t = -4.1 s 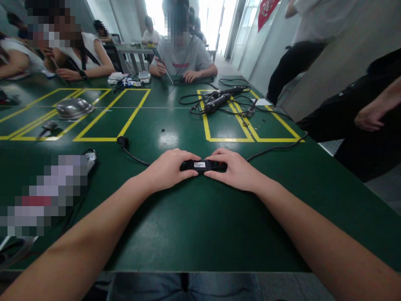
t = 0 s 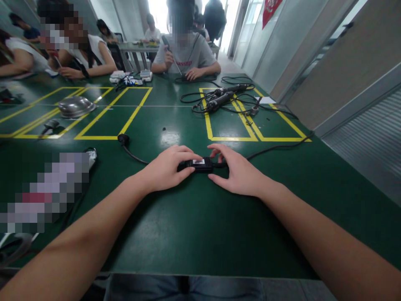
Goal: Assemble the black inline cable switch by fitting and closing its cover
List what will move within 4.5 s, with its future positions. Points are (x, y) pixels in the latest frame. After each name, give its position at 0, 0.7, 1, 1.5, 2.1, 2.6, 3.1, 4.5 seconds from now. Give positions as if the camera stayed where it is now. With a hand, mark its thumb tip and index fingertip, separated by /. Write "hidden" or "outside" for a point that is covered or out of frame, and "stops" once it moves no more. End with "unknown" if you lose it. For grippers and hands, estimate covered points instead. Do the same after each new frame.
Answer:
right hand: (210, 177)/(206, 152) (207, 173)/(204, 164) (206, 173)/(204, 164) (207, 173)/(200, 160) (207, 172)/(201, 164) (206, 174)/(200, 166) stops

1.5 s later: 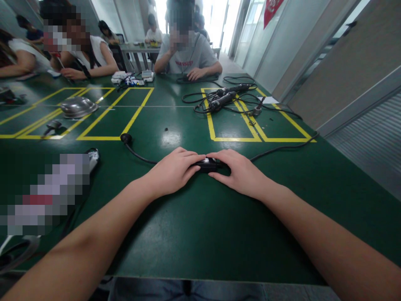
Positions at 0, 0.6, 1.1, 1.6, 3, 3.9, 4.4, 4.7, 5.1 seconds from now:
left hand: (199, 166)/(208, 160) (198, 171)/(203, 161) (199, 173)/(203, 164) stops

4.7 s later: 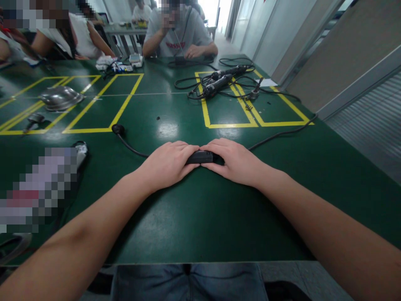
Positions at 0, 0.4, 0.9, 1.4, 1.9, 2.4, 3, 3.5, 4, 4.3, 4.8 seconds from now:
left hand: (197, 164)/(199, 151) (196, 163)/(202, 144) (197, 164)/(203, 146) (199, 164)/(203, 148) (199, 165)/(203, 149) (199, 165)/(202, 150) (198, 164)/(201, 150) (189, 158)/(200, 146) (187, 157)/(200, 147) (188, 157)/(201, 149) (201, 165)/(201, 152)

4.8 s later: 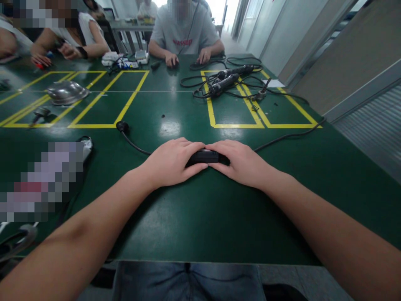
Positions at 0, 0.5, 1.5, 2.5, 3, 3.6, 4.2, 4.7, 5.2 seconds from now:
black switch cover with white label: (205, 154) (205, 155) (186, 141) (186, 141) (186, 140) (199, 144) (201, 150) (201, 151) (187, 136)
left hand: (205, 164)/(205, 151) (202, 164)/(205, 148) (191, 160)/(189, 159) (189, 157)/(187, 161) (189, 150)/(192, 154) (195, 151)/(200, 140) (197, 159)/(203, 145) (196, 159)/(202, 149) (185, 143)/(187, 136)
right hand: (209, 163)/(201, 153) (207, 167)/(202, 151) (215, 162)/(217, 159) (218, 157)/(219, 161) (218, 159)/(219, 162) (217, 157)/(210, 142) (208, 158)/(204, 150) (208, 158)/(204, 150) (212, 156)/(213, 148)

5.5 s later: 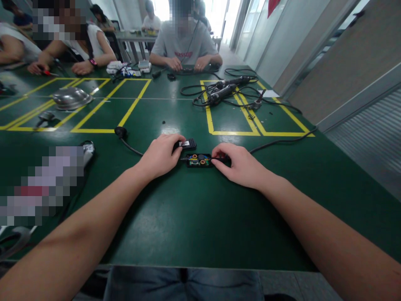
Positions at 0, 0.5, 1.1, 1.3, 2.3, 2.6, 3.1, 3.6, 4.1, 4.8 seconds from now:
left hand: (180, 148)/(186, 144) (187, 161)/(186, 162) (189, 161)/(187, 161) (187, 160)/(187, 161) (181, 160)/(186, 161) stops
right hand: (212, 161)/(213, 162) (212, 162)/(212, 162) (213, 161)/(212, 162) (215, 160)/(212, 161) (215, 161)/(213, 161) (217, 159)/(212, 161) (215, 160)/(214, 163) (216, 161)/(212, 165) (215, 161)/(212, 165) (207, 169)/(205, 157)

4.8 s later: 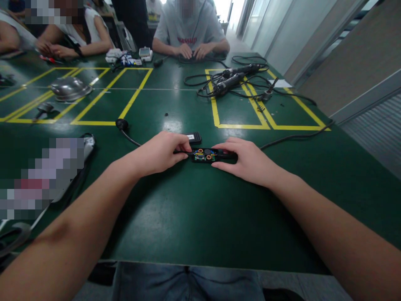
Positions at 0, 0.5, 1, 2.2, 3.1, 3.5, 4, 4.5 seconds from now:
black switch cover with white label: (190, 139) (190, 139) (190, 139) (205, 154) (207, 151) (193, 142) stops
left hand: (185, 156)/(187, 157) (183, 156)/(183, 158) (198, 163)/(195, 152) (199, 158)/(206, 152) (205, 157)/(204, 147) (188, 145)/(186, 147) (196, 160)/(191, 161) (198, 157)/(192, 158)
right hand: (212, 164)/(209, 152) (213, 163)/(210, 153) (220, 159)/(220, 159) (212, 164)/(210, 150) (211, 164)/(211, 150) (218, 159)/(223, 159) (218, 159)/(222, 159) (217, 157)/(220, 158)

